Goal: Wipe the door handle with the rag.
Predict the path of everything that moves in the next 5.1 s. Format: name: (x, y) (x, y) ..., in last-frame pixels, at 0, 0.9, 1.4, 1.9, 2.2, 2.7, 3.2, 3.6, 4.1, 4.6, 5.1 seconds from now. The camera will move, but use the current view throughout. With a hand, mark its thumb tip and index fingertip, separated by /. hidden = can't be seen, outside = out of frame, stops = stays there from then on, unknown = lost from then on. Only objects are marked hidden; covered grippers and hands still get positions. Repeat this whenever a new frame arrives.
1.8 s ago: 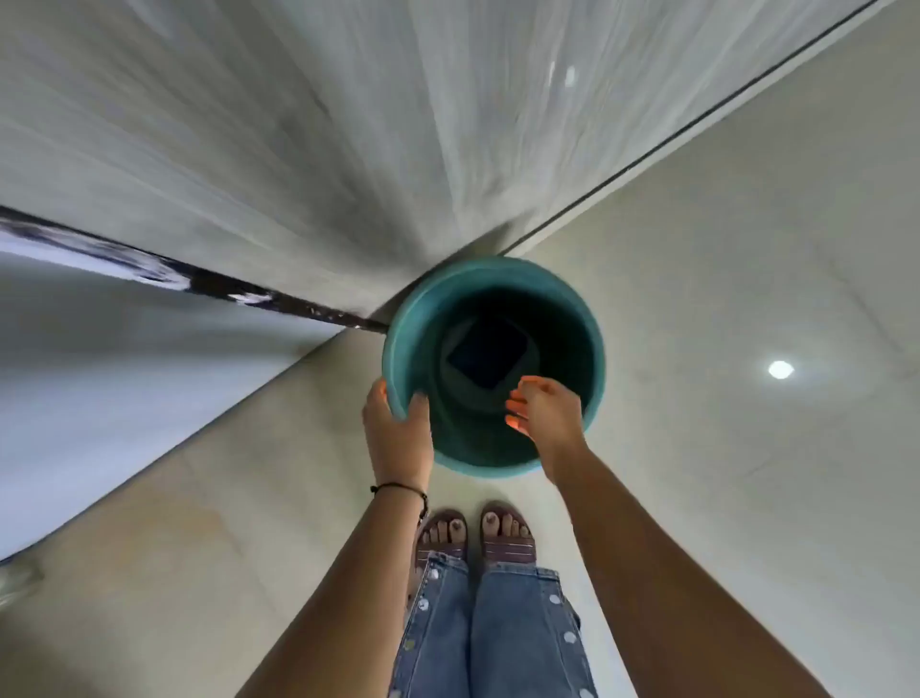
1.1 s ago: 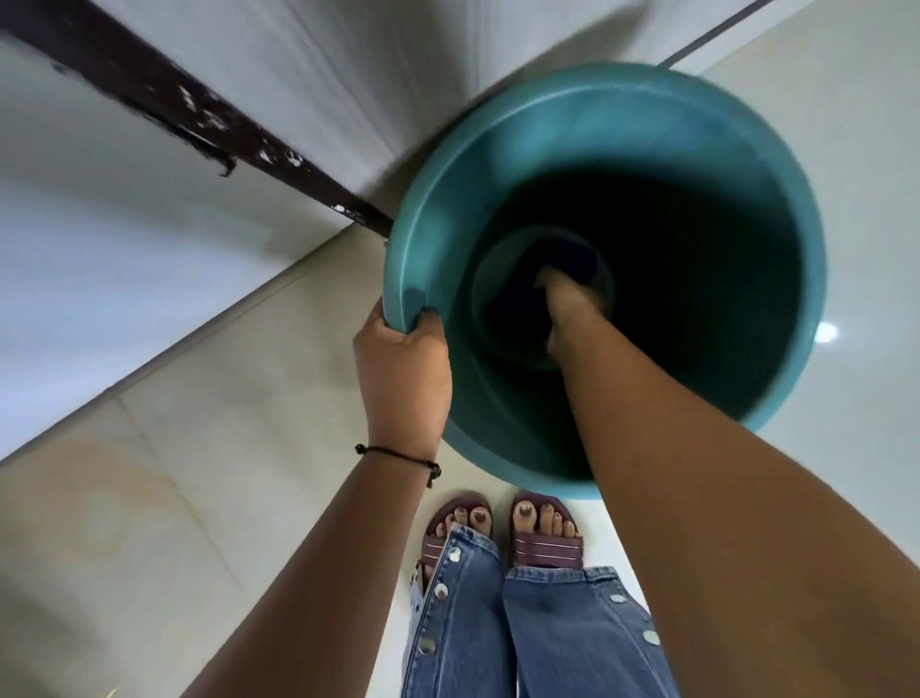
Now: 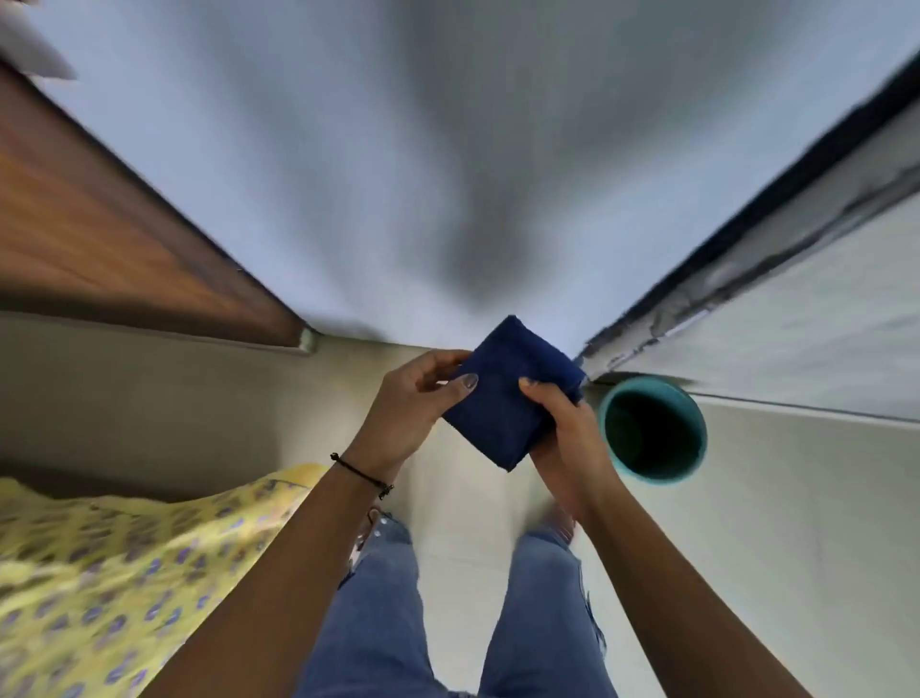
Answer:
dark blue rag: (510, 391) outside outside outside outside outside outside outside outside outside outside
left hand: (471, 384)/(475, 363) outside outside outside outside outside outside outside outside outside outside
right hand: (518, 382)/(510, 361) outside outside outside outside outside outside outside outside outside outside

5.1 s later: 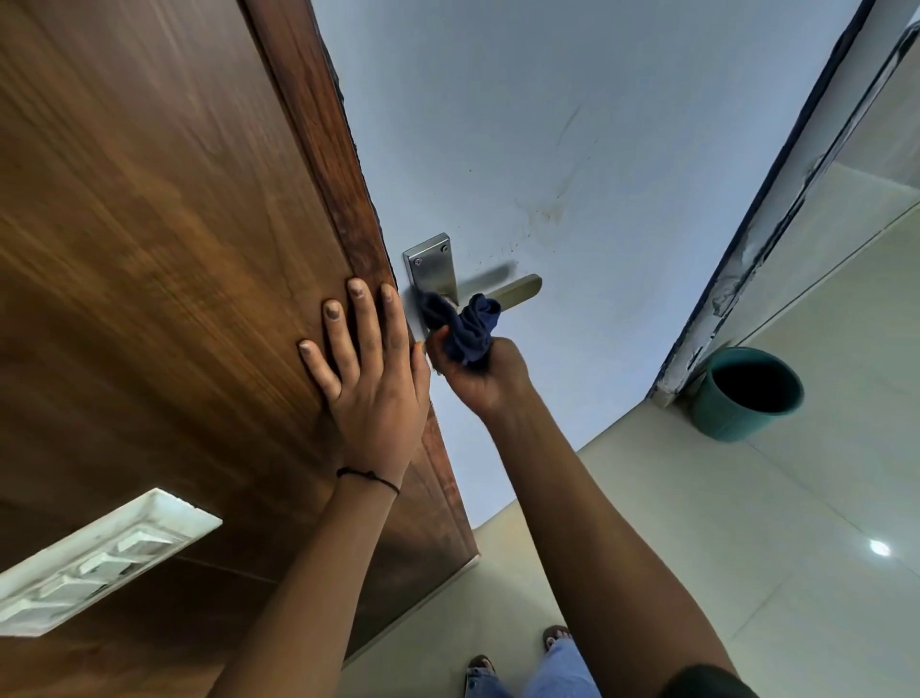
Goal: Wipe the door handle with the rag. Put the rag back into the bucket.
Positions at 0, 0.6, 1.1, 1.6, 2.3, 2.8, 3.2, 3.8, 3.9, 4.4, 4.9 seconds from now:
dark blue rag: (464, 328) (472, 320) (484, 314) (477, 324) (533, 313) (456, 342) (530, 347) (526, 280) (554, 273) (728, 326) outside
left hand: (414, 337)/(383, 292) (419, 339)/(383, 291) (417, 339)/(386, 291) (413, 337)/(384, 290) (411, 340)/(383, 288) (412, 340)/(383, 287) (413, 342)/(382, 288) (412, 342)/(382, 288) (411, 342)/(381, 289) (660, 298)/(627, 252) outside
right hand: (459, 333)/(446, 311) (490, 348)/(471, 290) (495, 304)/(487, 293) (475, 317)/(478, 299) (527, 304)/(518, 304) (458, 333)/(449, 322) (536, 355)/(546, 327) (536, 279)/(524, 276) (568, 273)/(560, 282) (745, 335)/(720, 312) outside

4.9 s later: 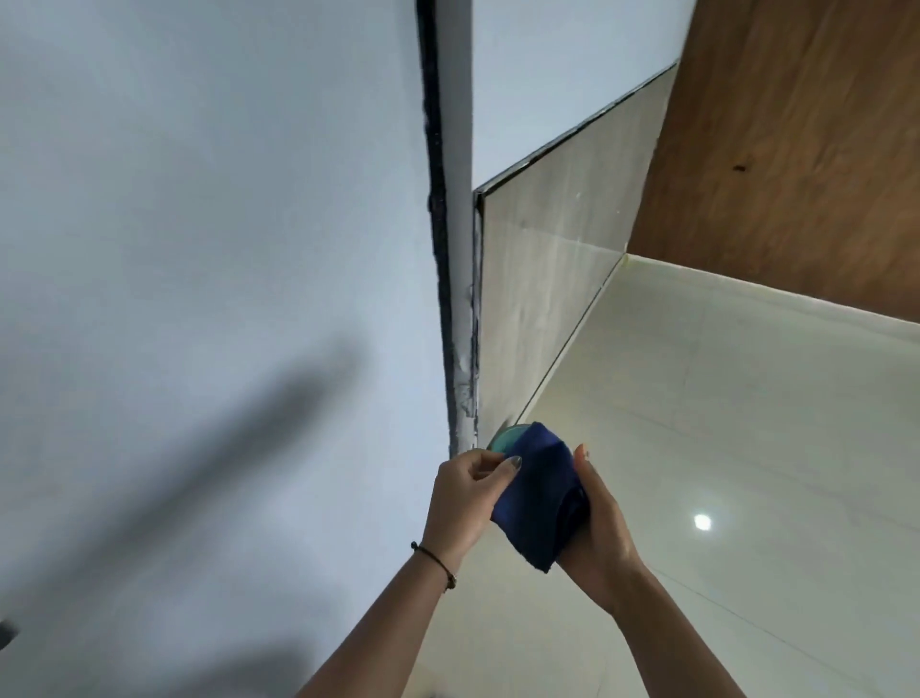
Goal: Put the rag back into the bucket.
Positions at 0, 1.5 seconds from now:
left hand: (520, 463)/(518, 473) (515, 490)/(518, 490)
right hand: (569, 450)/(524, 459) (535, 489)/(537, 488)

